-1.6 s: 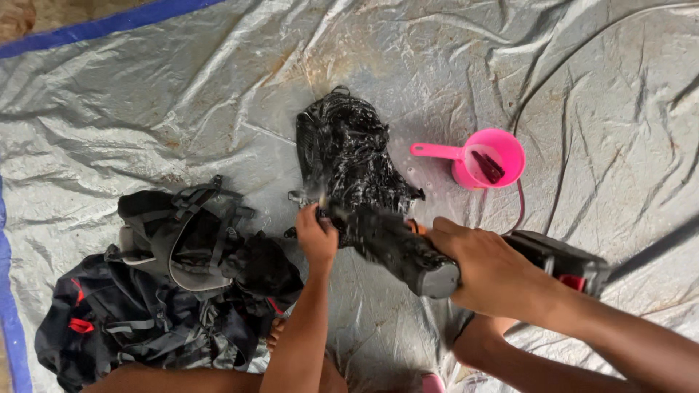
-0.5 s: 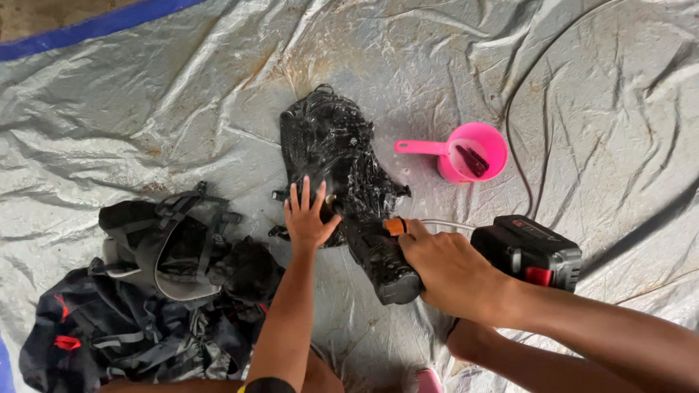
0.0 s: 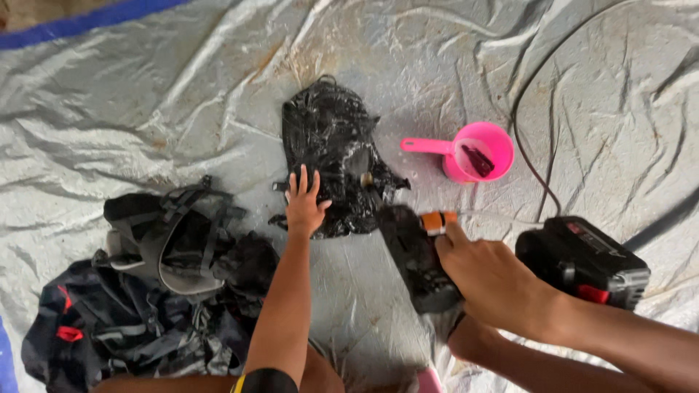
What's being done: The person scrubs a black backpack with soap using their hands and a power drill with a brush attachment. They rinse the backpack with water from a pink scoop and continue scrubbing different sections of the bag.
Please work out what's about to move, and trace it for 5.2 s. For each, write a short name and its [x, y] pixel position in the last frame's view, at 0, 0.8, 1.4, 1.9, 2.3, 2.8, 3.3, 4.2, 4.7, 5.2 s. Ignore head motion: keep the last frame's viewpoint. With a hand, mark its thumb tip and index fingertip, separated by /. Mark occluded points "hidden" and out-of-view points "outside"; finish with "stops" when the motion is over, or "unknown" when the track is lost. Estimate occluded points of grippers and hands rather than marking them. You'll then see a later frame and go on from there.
cordless pressure washer gun: [418, 260] [411, 214] [394, 176] [389, 176] [428, 243] [413, 240] [408, 195] [426, 208] [416, 210] [417, 202]
left hand: [328, 200]/[318, 172] [350, 207]/[337, 170] [351, 207]/[337, 169] [351, 206]/[337, 169] [353, 214]/[336, 170] [356, 213]/[337, 172] [357, 211]/[338, 172] [356, 212]/[336, 172] [357, 214]/[338, 172] [332, 194]/[307, 165]
right hand: [480, 284]/[449, 261] [466, 252]/[444, 221] [442, 214]/[429, 186] [441, 215]/[425, 191] [472, 261]/[455, 249] [465, 270]/[445, 247] [437, 232]/[432, 203] [448, 229]/[442, 218] [425, 236]/[439, 223] [353, 198]/[371, 167]

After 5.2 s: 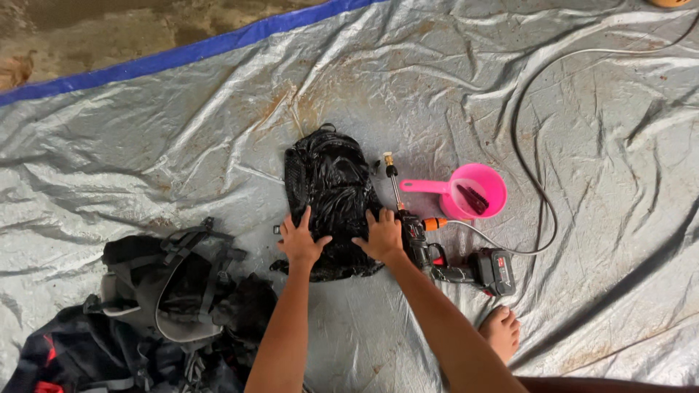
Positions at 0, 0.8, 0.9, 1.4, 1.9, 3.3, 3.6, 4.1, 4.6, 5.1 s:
cordless pressure washer gun: [414, 242] [414, 247] [416, 251] [414, 247] [413, 216] [396, 284] [380, 271] [348, 298] [370, 293] [393, 283]
left hand: [331, 236]/[307, 208] [335, 243]/[333, 226] [354, 253]/[333, 227] [368, 266]/[319, 230] [368, 261]/[320, 227] [324, 258]/[298, 224] [322, 258]/[304, 231] [313, 254]/[303, 222] [303, 261]/[302, 225] [306, 262]/[303, 225]
right hand: [352, 240]/[368, 209] [405, 256]/[404, 231] [411, 267]/[424, 236] [446, 275]/[431, 252] [442, 251]/[432, 231] [451, 313]/[431, 295] [429, 306]/[409, 276] [401, 318]/[377, 300] [429, 314]/[381, 273] [449, 307]/[418, 282]

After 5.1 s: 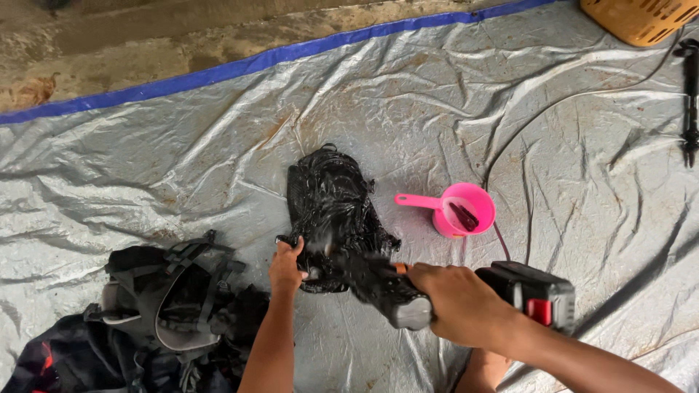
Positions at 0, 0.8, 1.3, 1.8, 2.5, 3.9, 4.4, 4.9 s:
cordless pressure washer gun: [387, 290] [426, 290] [421, 260] [389, 231] [376, 259] [403, 292] [433, 278] [429, 281]
left hand: [304, 274]/[302, 238] [359, 272]/[340, 234] [360, 274]/[352, 232] [360, 274]/[351, 233] [358, 276]/[344, 237] [357, 272]/[349, 230] [359, 262]/[348, 224] [360, 266]/[372, 259]
right hand: [438, 312]/[409, 288] [480, 315]/[453, 293] [468, 294]/[453, 271] [434, 266]/[422, 246] [420, 285]/[405, 265] [449, 313]/[427, 294] [482, 306]/[462, 282] [485, 307]/[461, 289]

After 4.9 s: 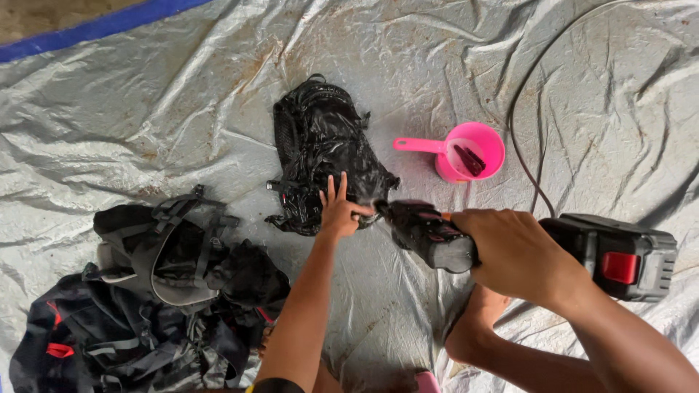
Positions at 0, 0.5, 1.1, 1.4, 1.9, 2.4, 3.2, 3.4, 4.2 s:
cordless pressure washer gun: [430, 236] [430, 231] [431, 227] [427, 209] [392, 174] [374, 187] [378, 197] [372, 211] [415, 197]
left hand: [359, 216]/[371, 209] [369, 212]/[365, 204] [367, 210]/[366, 179] [368, 212]/[357, 182] [368, 215]/[343, 179] [329, 220]/[304, 185] [310, 223]/[305, 184] stops
right hand: [490, 262]/[465, 243] [486, 260]/[463, 240] [485, 255]/[465, 235] [474, 243]/[465, 222] [431, 207]/[421, 186] [416, 219]/[403, 195] [426, 230]/[408, 203] [422, 239]/[398, 216] [458, 227]/[442, 197]

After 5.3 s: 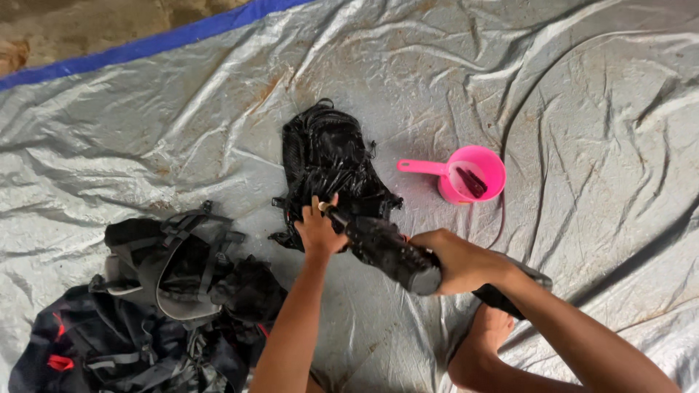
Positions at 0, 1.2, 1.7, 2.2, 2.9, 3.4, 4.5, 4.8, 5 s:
cordless pressure washer gun: [393, 254] [407, 232] [430, 268] [394, 243] [374, 210] [348, 210] [346, 259] [357, 263] [359, 266]
small wet black backpack: [332, 176] [321, 185] [320, 182] [318, 184] [316, 181] [314, 180] [322, 182] stops
left hand: [344, 232]/[336, 195] [325, 198]/[307, 179] [355, 236]/[325, 189] [356, 238]/[332, 189] [355, 238]/[331, 189] [328, 239]/[324, 209] [309, 244]/[292, 212] [298, 243]/[285, 211] [300, 244]/[288, 211]
right hand: [421, 292]/[414, 268] [440, 277]/[428, 245] [454, 291]/[424, 249] [433, 281]/[411, 239] [408, 242]/[397, 214] [390, 246]/[372, 213] [388, 278]/[365, 253] [398, 285]/[372, 262] [403, 289]/[376, 265]

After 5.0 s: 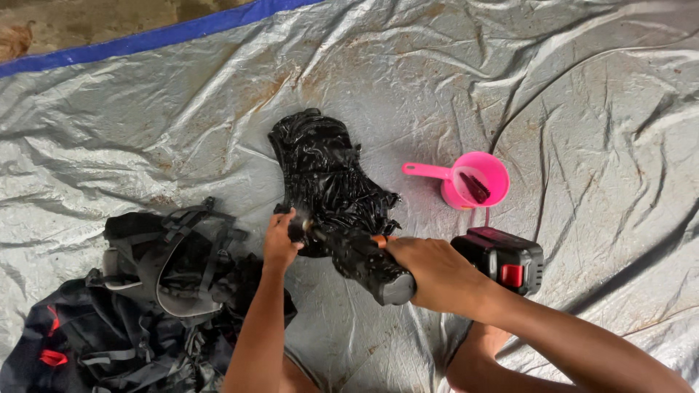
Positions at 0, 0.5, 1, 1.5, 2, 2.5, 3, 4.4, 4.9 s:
cordless pressure washer gun: [369, 265] [385, 265] [415, 242] [431, 239] [404, 217] [388, 204] [372, 210] [384, 257] [389, 267]
small wet black backpack: [329, 183] [328, 182] [328, 185] [328, 184] [325, 183] [325, 183] [319, 184] [328, 168] [333, 162]
left hand: [303, 242]/[292, 209] [301, 243]/[293, 213] [301, 242]/[294, 214] [303, 243]/[300, 208] [330, 238]/[311, 209] [335, 239]/[310, 207] [334, 241]/[309, 207] [338, 242]/[331, 207] [339, 232]/[334, 200]
right hand: [412, 289]/[385, 264] [437, 284]/[403, 257] [459, 271]/[432, 241] [474, 269]/[457, 245] [443, 253]/[429, 224] [423, 241]/[409, 205] [396, 247]/[392, 212] [426, 284]/[403, 253] [438, 290]/[407, 258]

